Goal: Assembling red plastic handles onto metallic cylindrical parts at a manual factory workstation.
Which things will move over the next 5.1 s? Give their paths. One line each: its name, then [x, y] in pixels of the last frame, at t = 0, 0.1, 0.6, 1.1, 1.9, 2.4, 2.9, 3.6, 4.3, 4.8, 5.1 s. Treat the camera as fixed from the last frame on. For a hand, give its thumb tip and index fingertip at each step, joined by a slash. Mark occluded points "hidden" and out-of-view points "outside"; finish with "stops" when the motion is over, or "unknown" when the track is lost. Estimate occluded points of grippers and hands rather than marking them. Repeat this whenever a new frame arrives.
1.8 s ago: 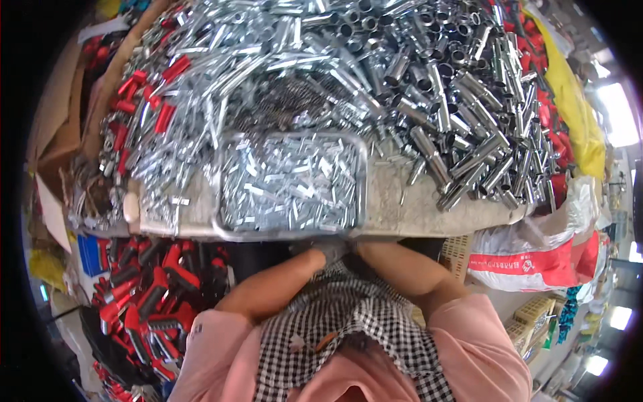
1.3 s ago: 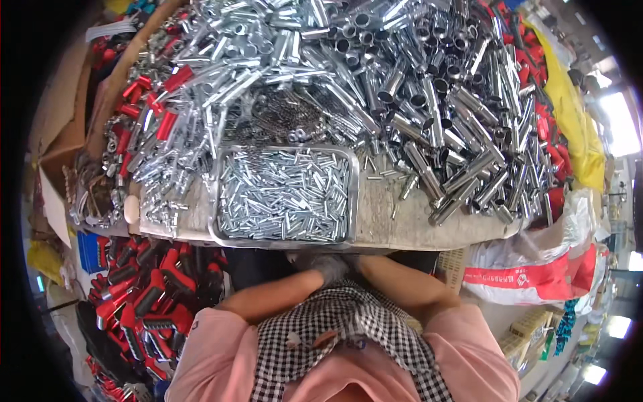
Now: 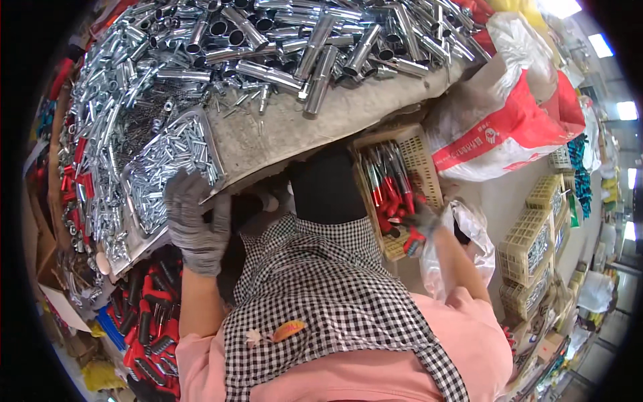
stepped steel shaft: hidden hidden hidden hidden [178, 152] [170, 175] [163, 175] [194, 171] [198, 220] [197, 146] [195, 116]
left hand: [222, 195]/[205, 177] [210, 183]/[190, 170] [210, 182]/[189, 170] [171, 152]/[154, 144] [135, 157]/[132, 136] [148, 169]/[138, 141] [140, 159]/[130, 138] [117, 123]/[120, 116] [123, 138]/[111, 127] [100, 120]/[95, 113] [87, 168]/[96, 145]
right hand: [399, 226]/[395, 211] [393, 225]/[388, 219] [390, 209]/[394, 199] [201, 126]/[182, 118] [192, 169]/[187, 147] [186, 194]/[187, 187] [179, 188]/[178, 185] [204, 194]/[198, 173] [208, 250]/[182, 197] [195, 142]/[182, 135] [202, 112]/[196, 114]

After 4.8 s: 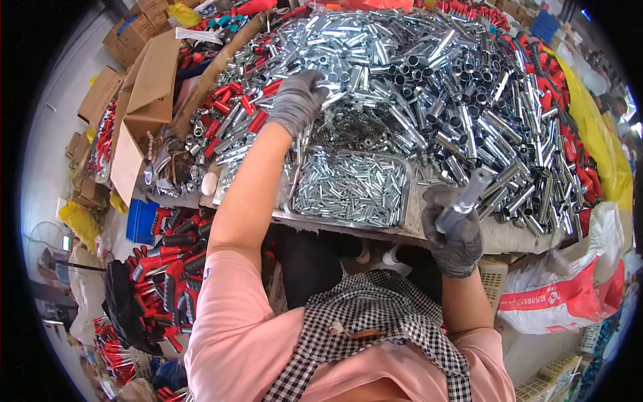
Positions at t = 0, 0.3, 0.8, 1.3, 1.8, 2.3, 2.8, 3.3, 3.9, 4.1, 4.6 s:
stepped steel shaft: [457, 211] [440, 181] [416, 254] [415, 253] [408, 228] [413, 226] [402, 238] [403, 271] [398, 273] [402, 271] [415, 263]
chrome tube: hidden hidden hidden hidden hidden [237, 127] [321, 199] [358, 263] [368, 264] [372, 261] [394, 252]
left hand: [326, 90]/[319, 78] [325, 122]/[333, 111] [372, 242]/[383, 221] [401, 264]/[416, 243] [356, 212]/[348, 179] [225, 137]/[225, 129] [306, 226]/[314, 214] [336, 265]/[344, 249] [369, 239]/[362, 258] [367, 230]/[362, 260] [403, 245]/[392, 248]
right hand: [468, 213]/[441, 192] [453, 186]/[436, 177] [429, 265]/[426, 247] [408, 265]/[421, 227] [407, 248]/[411, 228] [413, 242]/[415, 227] [401, 257]/[408, 236] [397, 287]/[399, 264] [381, 284]/[385, 256] [382, 283]/[388, 254] [397, 280]/[401, 246]

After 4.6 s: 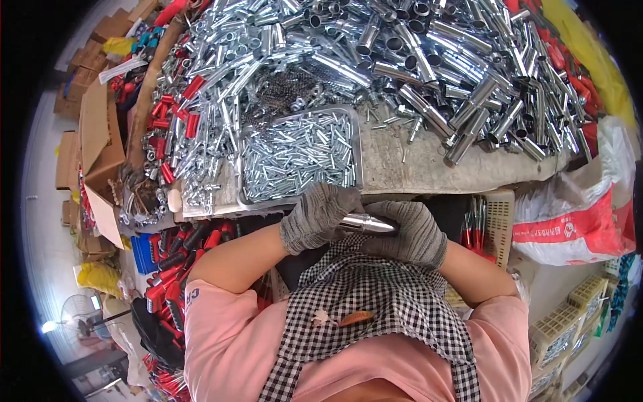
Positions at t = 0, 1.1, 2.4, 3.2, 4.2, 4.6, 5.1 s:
stepped steel shaft: [386, 227] [396, 229] [404, 187] [385, 240] [428, 212] [401, 227] [378, 239]
chrome tube: [356, 221] [350, 218] [302, 129] stops
slotted chrome tube: [342, 69] [342, 69] [331, 62] [342, 241] [403, 196] [382, 223] [353, 237]
left hand: [362, 212]/[357, 214] [321, 194]/[317, 197] [310, 70]/[304, 50] [317, 234]/[328, 227] [377, 134]/[382, 118] [365, 225]/[371, 215] [359, 254]/[351, 227]
right hand: [368, 251]/[366, 210] [378, 248]/[377, 210] [408, 208]/[415, 187] [363, 257]/[370, 224] [414, 223]/[417, 200] [383, 239]/[388, 212] [377, 244]/[368, 220]

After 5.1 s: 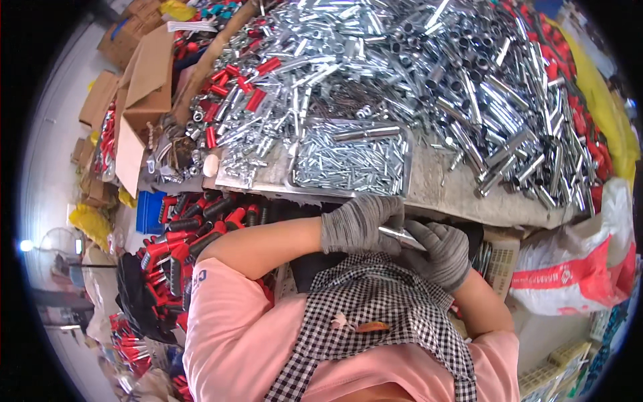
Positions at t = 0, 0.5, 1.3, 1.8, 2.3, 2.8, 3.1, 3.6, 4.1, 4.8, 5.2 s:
stepped steel shaft: [414, 242] [409, 206] [402, 225] [425, 230] [384, 246] [364, 267] [355, 282] [354, 279] hidden hidden hidden
slotted chrome tube: [395, 235] [381, 180] [374, 188] [406, 199] [363, 220] [348, 227] [349, 248] [356, 255] hidden hidden hidden
red cylindrical sleeve: [268, 66] [268, 66] [321, 148] [327, 144] [346, 177] [352, 187] [365, 213] [376, 209] [362, 215] [351, 205] [349, 208]
left hand: [395, 252]/[393, 227] [294, 56]/[277, 48] [317, 143]/[330, 131] [302, 134]/[336, 135] [337, 186]/[348, 147] [336, 191]/[361, 159] [353, 211]/[380, 197] [367, 237]/[387, 231] [371, 248]/[365, 229] [363, 235]/[354, 226] [361, 236]/[353, 225]
right hand: [410, 248]/[411, 223] [406, 219]/[407, 193] [404, 239]/[387, 219] [432, 246]/[414, 218] [396, 258]/[372, 245] [372, 245]/[348, 234] [419, 133]/[428, 119] [410, 126]/[410, 116] [381, 102]/[395, 86] [394, 86]/[400, 80] [402, 73]/[406, 63]

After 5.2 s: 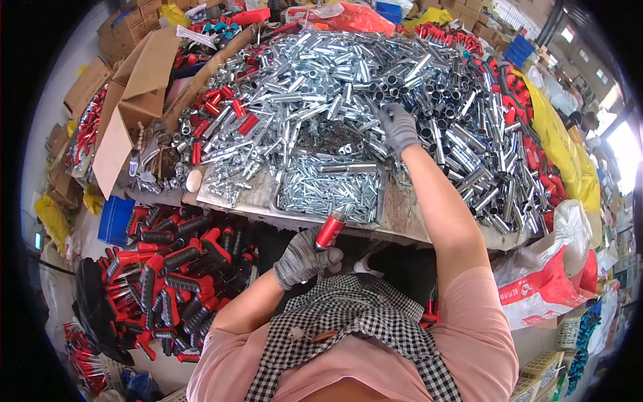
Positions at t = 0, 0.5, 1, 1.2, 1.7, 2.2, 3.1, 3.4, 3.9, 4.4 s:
stepped steel shaft: hidden hidden hidden hidden hidden hidden hidden hidden [264, 172] [269, 229]
red cylindrical sleeve: [330, 231] [348, 233] [330, 211] [322, 213] [331, 211] [328, 230] [348, 289] [351, 276] [340, 235] [347, 249]
dark coil spring: hidden [374, 224] [345, 202] [334, 199] [350, 198] [362, 226] hidden hidden hidden hidden
red plastic pistol-grip handle: hidden hidden hidden hidden [531, 131] [426, 217] [403, 251] [405, 265] [376, 279] [393, 272]
left hand: [342, 254]/[332, 247] [349, 245]/[342, 230] [344, 222]/[330, 209] [337, 224]/[327, 208] [343, 221]/[332, 209] [318, 239]/[315, 222] [329, 309]/[333, 298] [335, 292]/[333, 280] [321, 210]/[328, 197] [329, 247]/[318, 234]
right hand: [379, 118]/[383, 109] [373, 237]/[366, 212] [518, 129]/[528, 121] [520, 137]/[532, 120] [525, 132]/[527, 131] [443, 217]/[428, 187] [395, 288]/[376, 282] [396, 284]/[376, 270] [385, 249]/[346, 251] [377, 279]/[369, 265]

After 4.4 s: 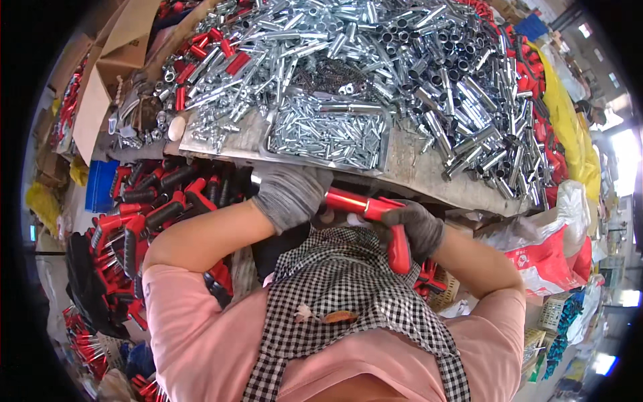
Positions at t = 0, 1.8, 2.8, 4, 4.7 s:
stepped steel shaft: [258, 178] [287, 85] [323, 191] [317, 179] [315, 216]
red cylindrical sleeve: [346, 201] [322, 163] hidden hidden hidden
red plastic pistol-grip handle: [396, 229] [343, 211] hidden [270, 231] hidden
short chrome nozzle tube: hidden hidden hidden [350, 37] [327, 201]
left hand: [326, 198]/[313, 184] [281, 99]/[295, 94] [326, 209]/[337, 173] [321, 193]/[328, 177] [331, 226]/[335, 204]
right hand: [379, 236]/[369, 220] [329, 235]/[337, 172] [333, 185]/[324, 186] [352, 56]/[353, 52] [329, 223]/[322, 188]

